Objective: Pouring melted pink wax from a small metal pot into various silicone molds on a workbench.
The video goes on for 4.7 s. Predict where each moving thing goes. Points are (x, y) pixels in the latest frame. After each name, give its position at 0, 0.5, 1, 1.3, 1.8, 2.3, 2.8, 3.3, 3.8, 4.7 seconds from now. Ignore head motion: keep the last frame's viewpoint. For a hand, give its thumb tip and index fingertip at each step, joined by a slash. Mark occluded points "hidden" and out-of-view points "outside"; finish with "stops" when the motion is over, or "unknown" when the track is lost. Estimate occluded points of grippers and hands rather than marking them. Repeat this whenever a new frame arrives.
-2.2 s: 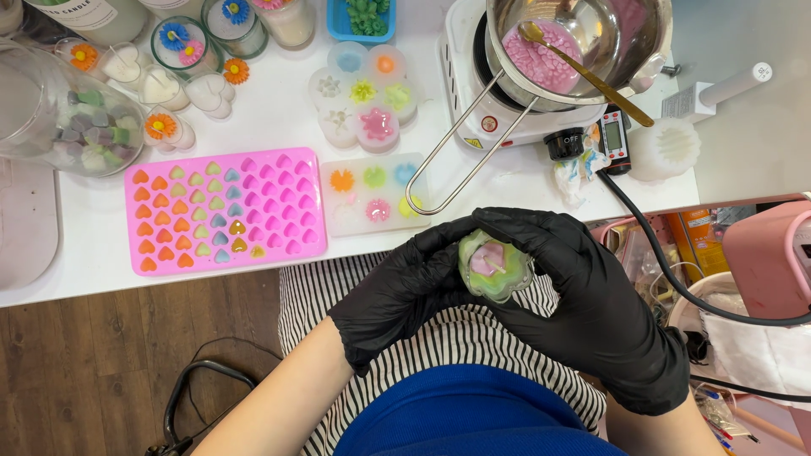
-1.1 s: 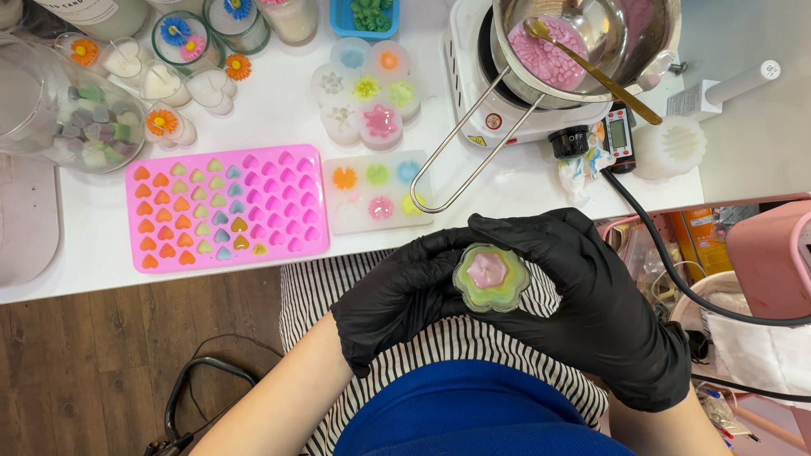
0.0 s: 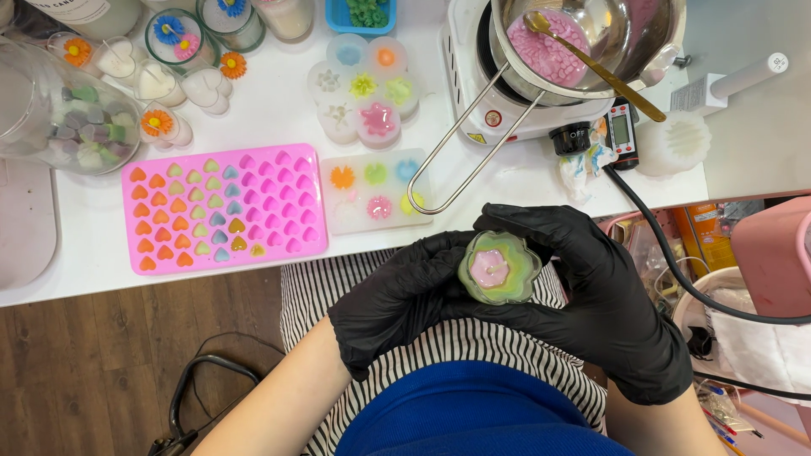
flower-shaped glass candle with green and pink wax: (498, 267) (493, 273) (496, 266) (491, 270) (490, 267) (487, 270) (482, 255) (480, 258) (480, 253) (482, 251)
left hand: (449, 252)/(493, 240) (441, 253)/(483, 233) (455, 252)/(494, 244) (445, 247)/(479, 236) (454, 248)/(493, 242) (449, 241)/(496, 242) (443, 238)/(482, 222) (446, 239)/(470, 227) (445, 242)/(462, 219) (443, 243)/(457, 217)
right hand: (484, 315)/(497, 219) (488, 316)/(496, 226) (492, 316)/(504, 215) (489, 312)/(499, 220) (487, 313)/(501, 214) (485, 312)/(492, 221) (468, 306)/(487, 199) (477, 296)/(487, 218) (470, 296)/(479, 220) (481, 289)/(489, 208)

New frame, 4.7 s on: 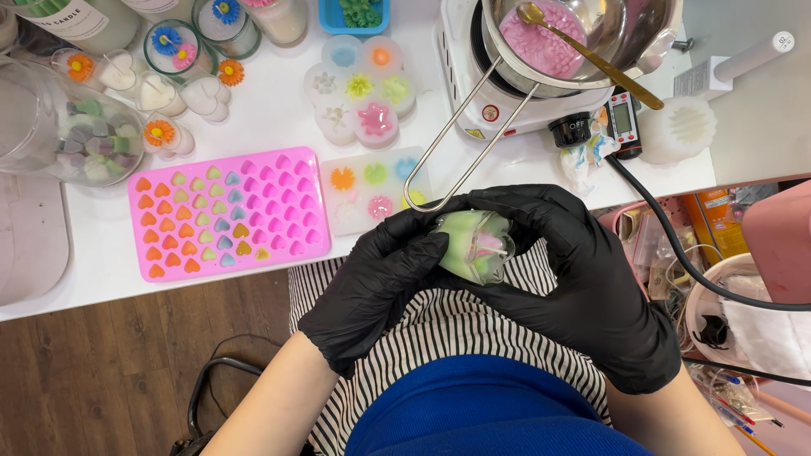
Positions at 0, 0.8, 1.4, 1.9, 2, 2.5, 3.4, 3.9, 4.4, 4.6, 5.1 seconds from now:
left hand: (435, 240)/(450, 213) (440, 249)/(454, 206) (437, 253)/(453, 216) (436, 251)/(451, 216) (436, 252)/(451, 216) (440, 255)/(455, 206) (439, 259)/(452, 205) (434, 247)/(458, 216) (426, 240)/(447, 200) stops
right hand: (474, 286)/(478, 204) (489, 293)/(482, 210) (472, 292)/(486, 190) (484, 288)/(500, 184) (486, 286)/(500, 185) (487, 285)/(497, 189) (490, 286)/(488, 205) (483, 289)/(478, 205) (473, 284)/(491, 194) (472, 280)/(487, 198) (476, 275)/(475, 199)

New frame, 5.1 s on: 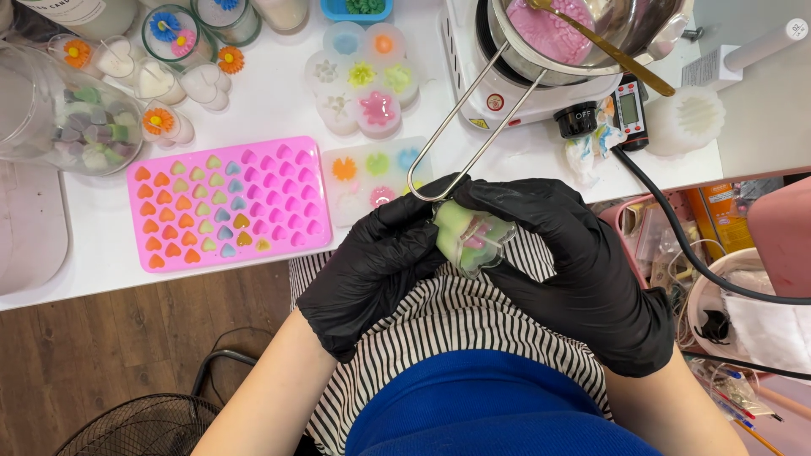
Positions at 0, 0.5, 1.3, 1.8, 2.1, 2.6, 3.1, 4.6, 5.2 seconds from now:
flower-shaped glass candle with green and pink wax: (473, 237) (472, 238) (475, 245) (478, 244) (478, 241) (474, 236) (478, 249) (481, 259) (500, 278)
left hand: (428, 233)/(448, 188) (423, 234)/(447, 191) (433, 245)/(464, 190) (437, 246)/(463, 188) (435, 239)/(460, 193) (429, 227)/(467, 185) (429, 242)/(469, 191) (434, 235)/(484, 197) (458, 257)/(500, 248)
right hand: (478, 268)/(478, 191) (472, 277)/(487, 188) (494, 271)/(470, 216) (507, 266)/(470, 228) (498, 273)/(480, 199) (474, 277)/(473, 184) (486, 277)/(472, 200) (486, 287)/(476, 209) (492, 311)/(504, 240)

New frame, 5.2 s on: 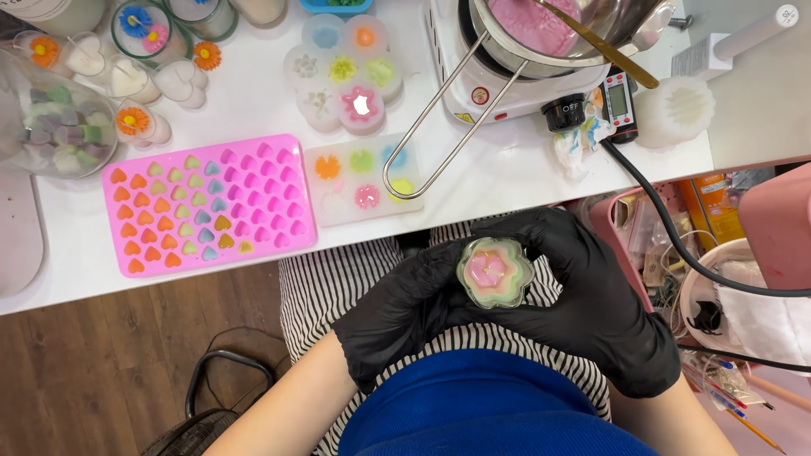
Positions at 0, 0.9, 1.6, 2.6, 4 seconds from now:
flower-shaped glass candle with green and pink wax: (493, 272) (489, 272) (489, 259) (465, 264) (232, 150)
left hand: (450, 252)/(493, 242) (445, 247)/(478, 243) (482, 303)/(474, 215) (476, 314)/(453, 215) (274, 173)/(209, 120)
right hand: (486, 306)/(497, 234) (478, 308)/(489, 235) (472, 296)/(489, 220) (463, 312)/(470, 215) (515, 221)/(506, 190)

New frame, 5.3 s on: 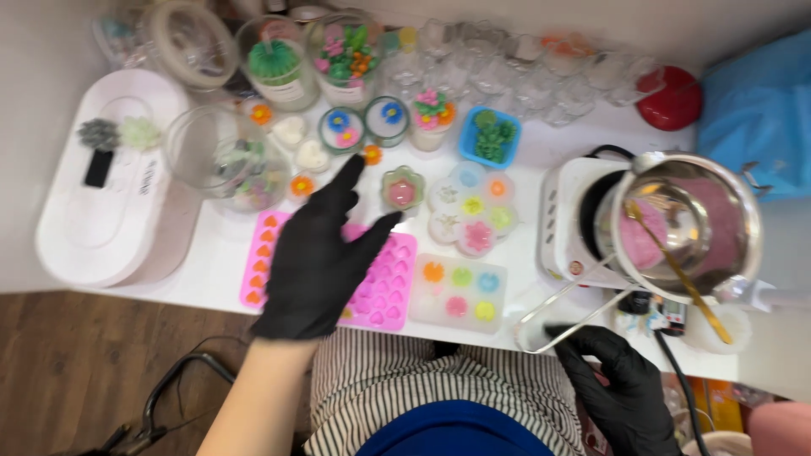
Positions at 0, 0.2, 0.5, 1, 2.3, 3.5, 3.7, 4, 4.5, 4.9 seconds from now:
small steel melting pot with wire handle: (681, 228) (681, 228) (663, 238) (646, 234) (326, 230) (332, 240) (334, 239) (337, 237) stops
long gold spoon: (678, 272) (678, 272) (678, 272) (684, 252) (413, 252) (416, 250) (418, 248) (419, 246) stops
left hand: (395, 230)/(360, 158) (415, 270)/(415, 231) (545, 314)/(552, 301) (590, 328)/(574, 331) (298, 366)/(284, 345) (282, 355)/(275, 329) (281, 353)/(274, 333) (280, 352)/(273, 333) (279, 348)/(270, 336) (283, 346)/(271, 331)
right hand: (566, 358)/(565, 341) (637, 380)/(637, 382) (651, 343)/(703, 311) (695, 284)/(706, 260) (465, 260)/(454, 234) (469, 246)/(454, 229) (470, 245)/(457, 227) (471, 243)/(457, 226) stops

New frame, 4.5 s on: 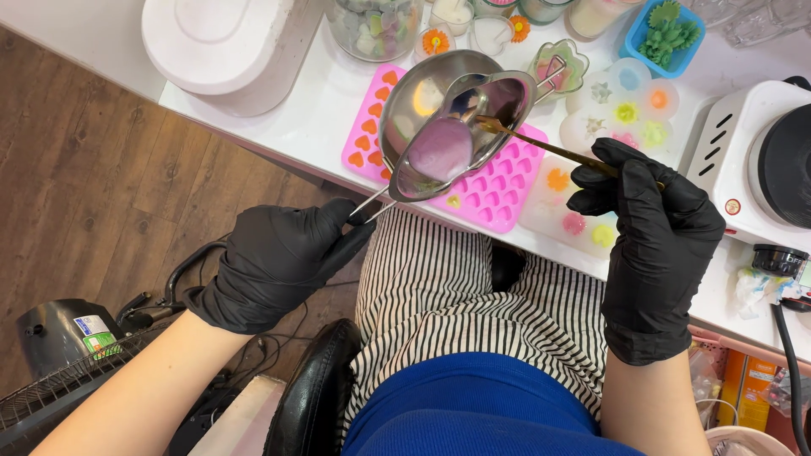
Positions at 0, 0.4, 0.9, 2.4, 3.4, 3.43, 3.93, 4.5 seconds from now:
small steel melting pot with wire handle: (456, 125) (459, 125) (460, 125) (456, 120) (465, 113) stops
left hand: (360, 233)/(353, 218) (365, 232)/(356, 213) (362, 231)/(353, 214) (360, 229)/(355, 202) (372, 218)/(372, 183) stops

